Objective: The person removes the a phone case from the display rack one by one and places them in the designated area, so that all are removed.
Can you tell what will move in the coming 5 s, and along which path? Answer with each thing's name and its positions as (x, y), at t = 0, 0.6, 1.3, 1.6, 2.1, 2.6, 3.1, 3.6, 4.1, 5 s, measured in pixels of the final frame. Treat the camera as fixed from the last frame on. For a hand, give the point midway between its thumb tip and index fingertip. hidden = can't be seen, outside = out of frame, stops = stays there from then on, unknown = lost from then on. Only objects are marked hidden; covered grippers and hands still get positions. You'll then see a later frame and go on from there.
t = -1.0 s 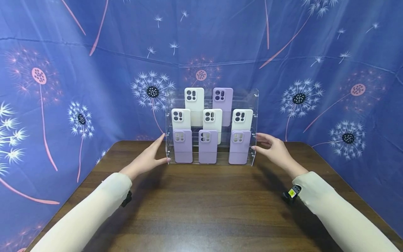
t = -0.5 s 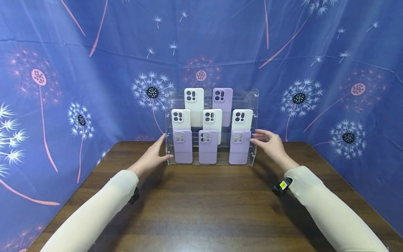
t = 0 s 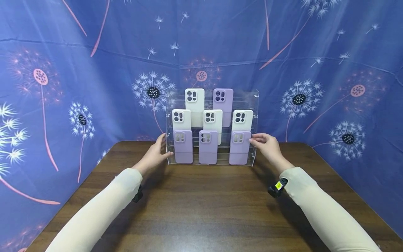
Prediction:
purple phone case: (240, 148) (240, 148) (240, 148) (240, 147) (239, 147) (241, 142) (242, 137) (239, 137) (230, 139) (215, 147)
right hand: (256, 138) (255, 142) (253, 143) (253, 142) (254, 142) (255, 137) (257, 131) (254, 129) (246, 132) (229, 140)

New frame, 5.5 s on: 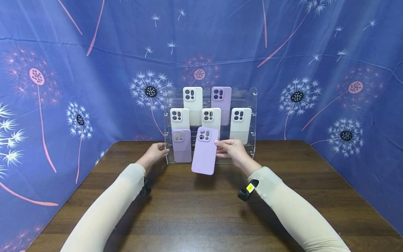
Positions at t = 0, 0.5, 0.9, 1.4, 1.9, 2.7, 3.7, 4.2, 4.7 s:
purple phone case: (205, 151) (196, 156) (188, 164) (179, 169) (172, 176) (171, 179) stops
right hand: (218, 144) (209, 150) (201, 156) (191, 162) (183, 169) (183, 172) (188, 167) (188, 161) (193, 154)

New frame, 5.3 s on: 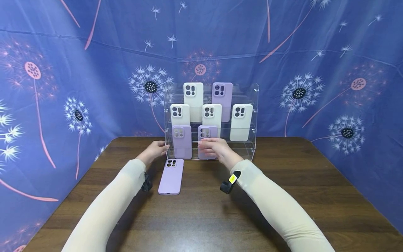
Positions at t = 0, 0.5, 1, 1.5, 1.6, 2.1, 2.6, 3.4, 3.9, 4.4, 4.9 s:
purple phone case: (208, 142) (208, 142) (208, 142) (207, 142) (207, 142) (208, 142) (208, 137) (209, 129) (206, 137) (204, 152) (200, 165)
right hand: (202, 142) (214, 136) (221, 134) (220, 136) (220, 137) (220, 137) (221, 132) (222, 124) (219, 132) (217, 146) (212, 159)

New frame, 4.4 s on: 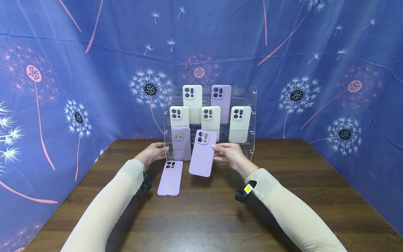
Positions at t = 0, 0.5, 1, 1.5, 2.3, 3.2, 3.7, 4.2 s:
purple phone case: (203, 153) (199, 166) (196, 175) (193, 177) stops
right hand: (216, 147) (211, 160) (207, 169) (204, 171) (204, 172) (206, 165) (206, 157) (204, 143)

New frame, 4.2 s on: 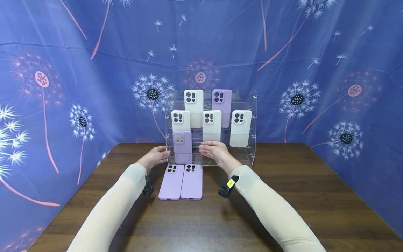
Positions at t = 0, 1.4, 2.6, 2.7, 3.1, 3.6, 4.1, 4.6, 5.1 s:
purple phone case: (183, 148) (183, 148) (185, 140) (185, 139) (188, 136) (193, 142) (197, 150) (205, 163) (212, 174)
right hand: (205, 146) (194, 144) (195, 137) (196, 136) (199, 132) (205, 136) (210, 145) (217, 159) (223, 169)

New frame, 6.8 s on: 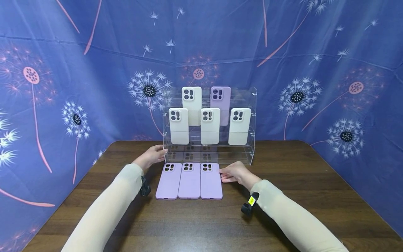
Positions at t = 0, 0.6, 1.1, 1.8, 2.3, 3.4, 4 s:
right hand: (224, 174) (223, 168) (225, 160) (238, 140) (250, 127) (252, 119) (249, 120)

